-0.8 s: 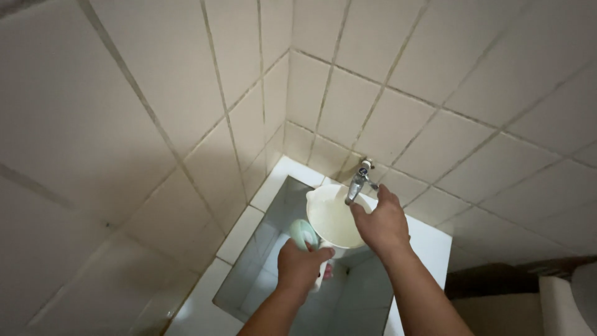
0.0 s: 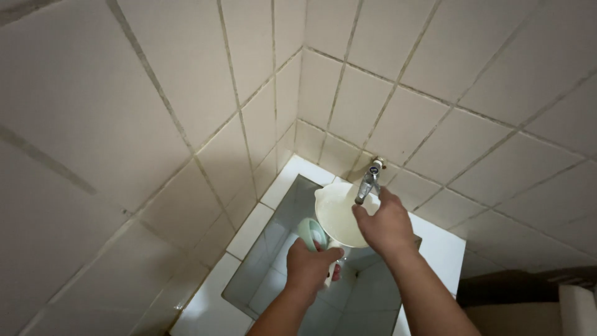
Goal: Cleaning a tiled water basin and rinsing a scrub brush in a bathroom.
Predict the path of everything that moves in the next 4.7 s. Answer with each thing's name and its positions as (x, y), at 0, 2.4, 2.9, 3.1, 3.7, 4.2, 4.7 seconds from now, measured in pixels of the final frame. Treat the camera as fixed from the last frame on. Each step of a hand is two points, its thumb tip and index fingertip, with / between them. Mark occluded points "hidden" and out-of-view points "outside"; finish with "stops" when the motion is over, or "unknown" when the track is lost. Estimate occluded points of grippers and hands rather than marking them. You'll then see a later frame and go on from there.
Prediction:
white plastic water dipper: (344, 215) hidden hidden hidden (348, 218) (328, 191) (327, 192)
mint green scrub brush: (312, 233) (290, 176) (297, 166) (296, 167) (294, 177) (289, 180) (284, 183)
left hand: (343, 250)/(326, 246) (286, 183)/(277, 170) (297, 173)/(291, 165) (295, 167)/(291, 163) (285, 180)/(282, 172) (283, 186)/(280, 176) (277, 194)/(269, 186)

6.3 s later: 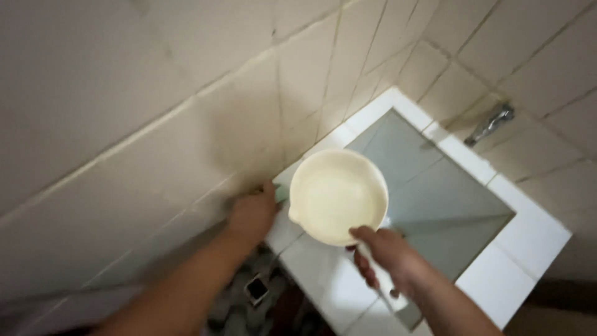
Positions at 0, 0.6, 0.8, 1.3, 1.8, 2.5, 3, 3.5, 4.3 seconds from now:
white plastic water dipper: (339, 198) (363, 233) (389, 254) outside outside (596, 277) outside outside (576, 225)
mint green scrub brush: (278, 193) (292, 231) (373, 334) outside outside (475, 303) (492, 193) (491, 197) (477, 199)
left hand: (279, 205)/(268, 190) (296, 253)/(291, 240) (353, 335)/(348, 317) outside (424, 329)/(419, 325) (464, 284)/(482, 274) (490, 201)/(481, 183) (479, 196)/(479, 186) (504, 227)/(487, 221)
right hand: (357, 228)/(353, 249) (377, 276)/(368, 293) (400, 299)/(393, 325) outside outside (587, 318)/(563, 330) outside/(575, 311) outside/(594, 318) (535, 241)/(527, 247)

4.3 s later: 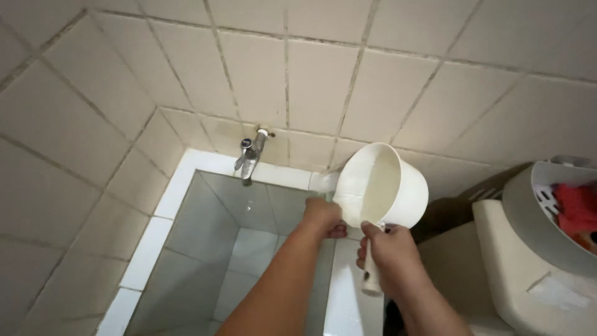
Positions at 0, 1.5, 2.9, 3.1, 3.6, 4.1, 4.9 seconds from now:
white plastic water dipper: (381, 189) (291, 195) (267, 193) (271, 198) (283, 215) (296, 232) (258, 206)
mint green scrub brush: (319, 197) (249, 224) (215, 196) (218, 195) (235, 197) (250, 192) (202, 182)
left hand: (350, 210)/(338, 210) (286, 218)/(289, 222) (241, 210)/(227, 210) (241, 210)/(226, 206) (243, 219)/(235, 208) (261, 215)/(264, 205) (216, 201)/(221, 186)
right hand: (362, 224)/(362, 231) (293, 233)/(289, 248) (258, 156)/(247, 133) (263, 156)/(250, 132) (268, 155)/(247, 133) (271, 160)/(246, 135) (266, 157)/(247, 136)

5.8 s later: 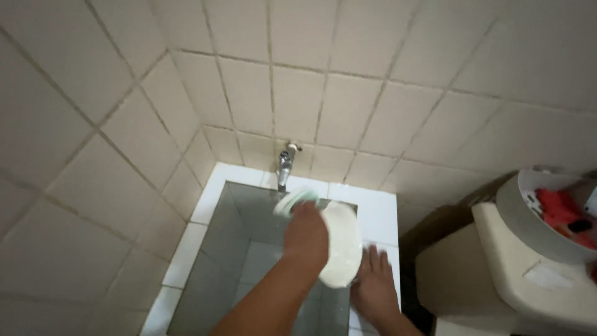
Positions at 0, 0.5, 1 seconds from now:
white plastic water dipper: (338, 245) (341, 282) outside
mint green scrub brush: (296, 202) (322, 224) (227, 295)
left hand: (315, 227)/(306, 207) (321, 257)/(322, 244) outside/(226, 325)
right hand: (353, 278)/(364, 245) (332, 318)/(348, 284) outside

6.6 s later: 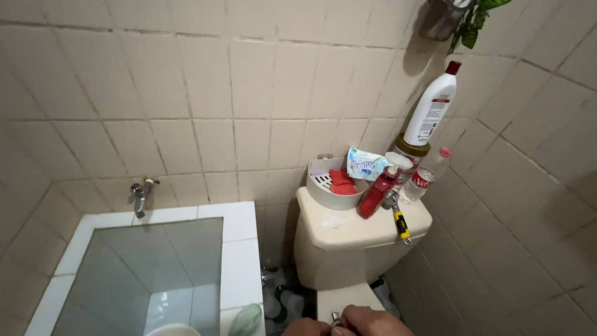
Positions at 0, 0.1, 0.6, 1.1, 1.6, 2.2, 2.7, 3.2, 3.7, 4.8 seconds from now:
mint green scrub brush: (246, 320) (246, 320) (246, 320) (243, 331) outside (311, 300) (337, 291) (337, 295) (339, 296) (379, 301)
small orange soap bottle with black cap: hidden outside outside (276, 319) (211, 292) (288, 276) (328, 256) (334, 265) (334, 259) (347, 271)
right hand: (336, 327)/(354, 332) outside (346, 318)/outside (283, 333)/(284, 329) outside/(244, 323) (327, 292)/(298, 289) (352, 281)/(320, 280) (354, 282)/(321, 283) (356, 284)/(321, 285) (394, 294)/(357, 288)

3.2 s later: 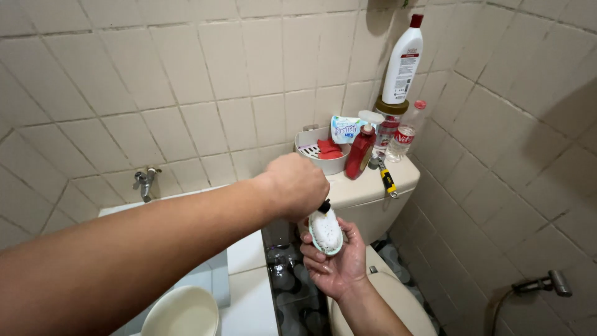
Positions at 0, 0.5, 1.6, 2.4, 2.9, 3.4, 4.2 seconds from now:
mint green scrub brush: (325, 230) (327, 230) (366, 234) (361, 192) (349, 157) (336, 144) (334, 149)
small orange soap bottle with black cap: (318, 203) (318, 198) (331, 207) (345, 154) (332, 141) (319, 131) (314, 133)
left hand: (300, 210)/(300, 200) (300, 202)/(298, 197) (341, 211)/(335, 183) (356, 156)/(346, 138) (341, 147)/(335, 126) (328, 135)/(321, 116) (320, 137)/(312, 124)
right hand: (339, 218)/(310, 222) (341, 219)/(310, 223) (379, 229)/(347, 227) (375, 190)/(354, 191) (363, 153)/(342, 156) (347, 138)/(333, 145) (343, 142)/(331, 151)

